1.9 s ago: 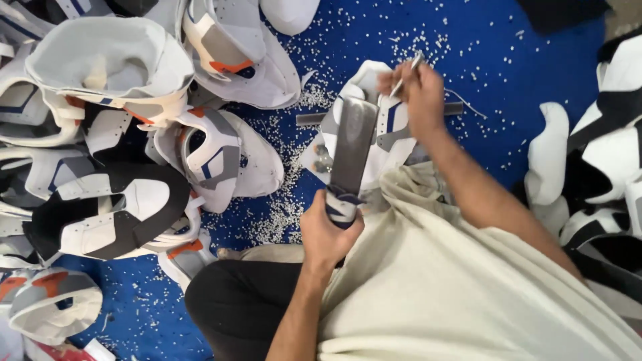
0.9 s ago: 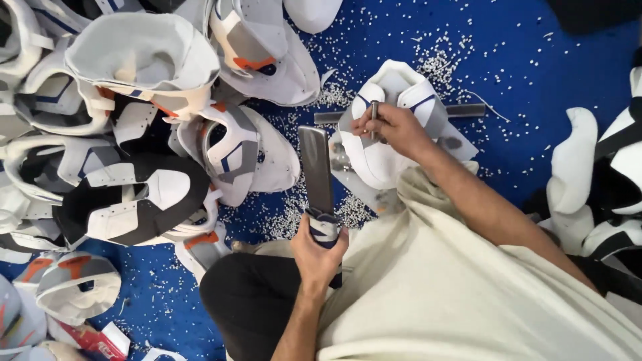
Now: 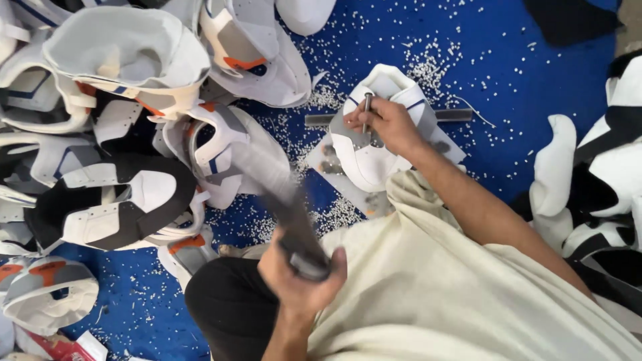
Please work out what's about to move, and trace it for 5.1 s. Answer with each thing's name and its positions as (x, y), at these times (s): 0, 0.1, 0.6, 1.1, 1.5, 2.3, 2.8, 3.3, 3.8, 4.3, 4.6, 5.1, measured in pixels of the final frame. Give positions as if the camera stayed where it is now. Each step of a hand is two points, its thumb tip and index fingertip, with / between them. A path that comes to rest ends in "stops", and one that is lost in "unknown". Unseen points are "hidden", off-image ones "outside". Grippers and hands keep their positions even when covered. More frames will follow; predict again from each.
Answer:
flat metal striking bar with wrapped handle: (283, 209) (236, 321) (304, 181) (316, 170) (340, 158) (248, 330) (312, 223) hidden hidden hidden hidden hidden
thin metal hole punch: (367, 112) (366, 113) (374, 103) (375, 94) (383, 89) (373, 87) (458, 71) (459, 93) hidden hidden hidden hidden
white and grey shoe upper with blue stripes: (379, 130) (379, 130) (379, 130) (379, 130) (379, 130) (379, 130) (379, 130) (398, 93) hidden hidden hidden hidden
square white cutting board: (356, 183) (356, 183) (356, 183) (356, 183) (356, 183) (356, 183) (356, 183) (356, 183) (369, 136) (403, 141) stops
black and white shoe upper: hidden hidden hidden hidden hidden hidden hidden hidden hidden outside outside (605, 60)
left hand: (340, 248)/(306, 233) (345, 279)/(304, 260) (352, 227)/(321, 216) (351, 216)/(324, 209) (355, 212)/(334, 202) (336, 269)/(289, 252) (309, 269)/(284, 247) (368, 79)/(349, 80) (333, 156)/(305, 135) (347, 151)/(330, 123) (344, 150)/(336, 128) (347, 143)/(326, 122)
right hand: (361, 113)/(356, 116) (360, 115)/(356, 119) (369, 100)/(365, 104) (371, 91)/(366, 92) (380, 84)/(375, 89) (367, 85)/(366, 87) (456, 64)/(440, 64) (445, 90)/(443, 81) (432, 150)/(440, 123) (452, 140)/(464, 125) (462, 141)/(471, 135) (596, 87)/(615, 82)

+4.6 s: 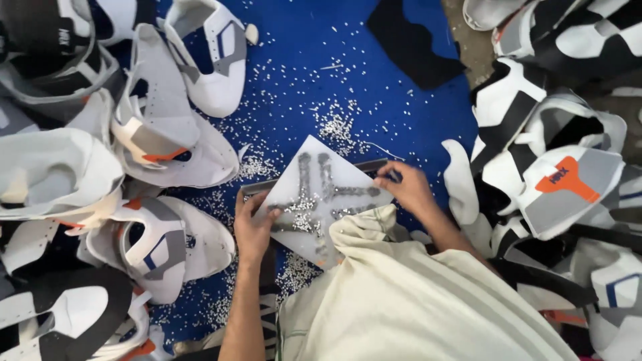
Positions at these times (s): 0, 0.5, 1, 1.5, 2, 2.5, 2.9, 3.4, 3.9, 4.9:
flat metal striking bar with wrapped handle: hidden hidden hidden hidden (242, 264) (242, 264) (256, 276) (184, 308) (251, 246) (205, 325)
thin metal hole punch: hidden hidden (379, 183) (364, 178) (351, 174) (341, 171) (322, 178) (320, 182) (333, 162) (320, 170)
square white cutting board: (319, 199) (314, 200) (296, 254) stops
black and white shoe upper: (505, 110) (453, 97) (308, 175) (318, 108) (307, 172) (309, 185) (307, 190) stops
left hand: (278, 211)/(265, 192) (277, 204)/(252, 190) (276, 214)/(269, 195) (303, 131)/(303, 94) (301, 228)/(315, 202) (313, 255)/(320, 234) (279, 315)/(244, 280) (298, 347)/(236, 304) (311, 276)/(289, 272) (312, 279)/(285, 276)
right hand: (378, 177)/(384, 170) (456, 116)/(466, 111) (353, 200)/(366, 165) (345, 105)/(334, 76) (354, 203)/(327, 185) (337, 180)/(332, 178) (315, 180)/(314, 180) (314, 190)/(317, 189) (330, 153)/(327, 161) (315, 170)/(314, 173)

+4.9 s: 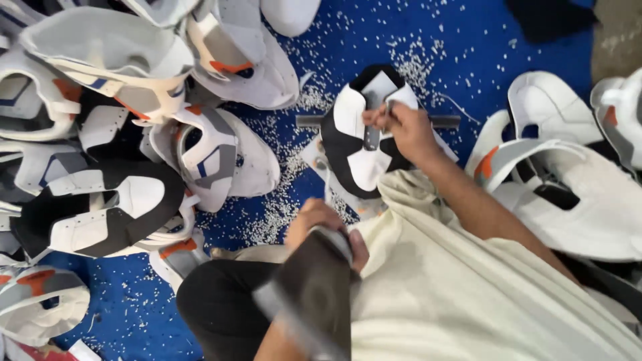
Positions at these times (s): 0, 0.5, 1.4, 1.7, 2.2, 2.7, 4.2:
flat metal striking bar with wrapped handle: (311, 291) (319, 245) (342, 158) (302, 311) (310, 187) (265, 344) (334, 161)
thin metal hole punch: (386, 113) (388, 104) (411, 77) (390, 96) (367, 120) (355, 131) (366, 111)
left hand: (357, 227)/(329, 217) (352, 215)/(329, 207) (359, 216)/(336, 204) (369, 217)/(337, 197) (341, 230)/(317, 223) (332, 264)/(313, 255) (347, 211)/(325, 203)
right hand: (380, 113)/(378, 117) (380, 105)/(379, 113) (417, 59)/(406, 70) (386, 90)/(380, 92) (362, 118)/(359, 119) (354, 136)/(347, 134) (359, 118)/(355, 115)

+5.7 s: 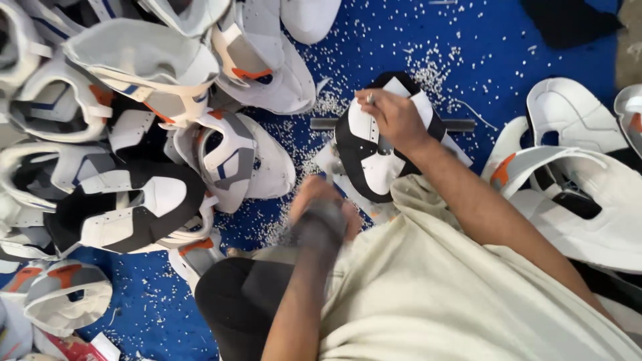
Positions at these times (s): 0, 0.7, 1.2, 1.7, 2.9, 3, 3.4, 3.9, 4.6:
flat metal striking bar with wrapped handle: (296, 256) hidden hidden (344, 186) (344, 186) (344, 186) (344, 186) (344, 186) (335, 166)
thin metal hole punch: (370, 99) (467, 118) (468, 120) hidden hidden hidden hidden (435, 117) (401, 132)
black and white shoe upper: (386, 136) (394, 138) (411, 100) hidden hidden hidden hidden hidden hidden
white and grey shoe upper with blue stripes and orange heel: (572, 203) (572, 203) (572, 203) (600, 208) (422, 41) (410, 98) (406, 124) (401, 126) (401, 126)
left hand: (351, 210)/(332, 201) (352, 162)/(321, 145) (382, 80)/(366, 70) (286, 201)/(289, 195) (371, 65)/(393, 34) (370, 125)/(382, 98) (379, 172)/(394, 161) (356, 220)/(344, 186) (345, 263)/(301, 207)
right hand: (364, 104)/(366, 99) (447, 118)/(449, 106) (455, 114)/(456, 98) (499, 183)/(524, 167) (444, 47)/(444, 17) (433, 99)/(426, 71) (431, 179)/(414, 151) (427, 123)/(424, 117) (397, 136)/(392, 134)

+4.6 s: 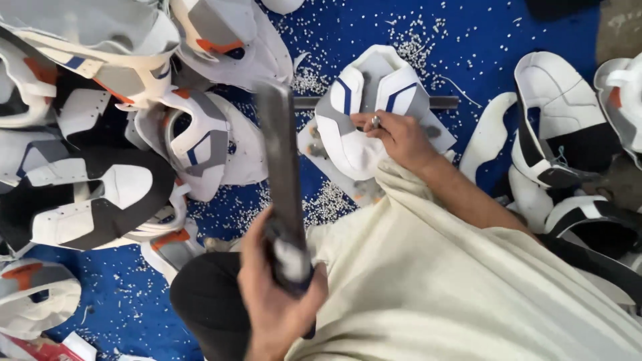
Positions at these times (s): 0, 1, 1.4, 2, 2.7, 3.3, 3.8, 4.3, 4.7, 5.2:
flat metal striking bar with wrapped handle: (283, 180) (277, 298) (299, 180) (333, 213) (346, 151) (347, 150) (274, 189) (318, 165) (247, 341) (284, 231)
thin metal hole punch: (375, 122) (379, 118) (385, 96) (379, 103) (398, 85) (412, 70) (357, 107) (361, 111) (356, 101) (358, 90)
left hand: (322, 268)/(271, 213) (346, 229)/(326, 218) (353, 219)/(322, 200) (351, 206)/(332, 204) (355, 201)/(335, 192) (354, 202)/(330, 192) (325, 235)/(298, 228) (339, 211)/(320, 205) (340, 285)/(294, 259) (340, 218)/(312, 207)
right hand: (371, 126)/(366, 125) (376, 123)/(365, 119) (378, 97)/(374, 99) (374, 105)/(370, 106) (395, 80)/(389, 89) (409, 62)/(400, 72) (351, 111)/(346, 111) (356, 115)/(351, 116) (348, 104)/(346, 104) (352, 87)/(348, 90)

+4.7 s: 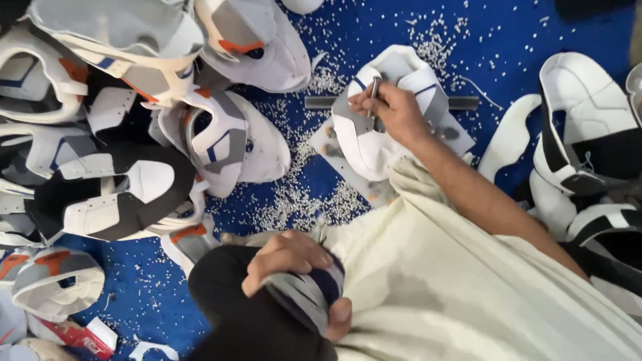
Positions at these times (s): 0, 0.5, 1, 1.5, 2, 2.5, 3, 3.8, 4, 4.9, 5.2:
flat metal striking bar with wrapped handle: (271, 326) (297, 219) (299, 172) (297, 206) (308, 136) (324, 157) hidden hidden hidden (318, 180) (318, 180)
thin metal hole punch: (373, 97) (376, 86) (377, 76) (380, 67) (389, 55) (420, 46) (464, 97) (587, 143) hidden hidden hidden
black and white shoe upper: (587, 124) (587, 124) (587, 124) (587, 124) (587, 124) (587, 124) (587, 124) (591, 63) (391, 102) (396, 96) (396, 102)
left hand: (351, 280)/(307, 252) (353, 214)/(326, 201) (350, 206)/(321, 198) (351, 214)/(321, 201) (352, 205)/(319, 192) (340, 214)/(319, 206) (343, 132)/(319, 122) (335, 173)/(331, 162) (360, 156)/(344, 130) (365, 151)/(377, 132) (375, 163)/(387, 141)
right hand: (365, 100)/(364, 100) (371, 83)/(366, 85) (370, 74)/(367, 75) (374, 67)/(369, 67) (380, 48)/(377, 53) (419, 45)/(413, 43) (449, 100)/(453, 85) (560, 149)/(572, 124) (430, 192)/(414, 167) (431, 151)/(409, 121) (427, 143)/(411, 124)

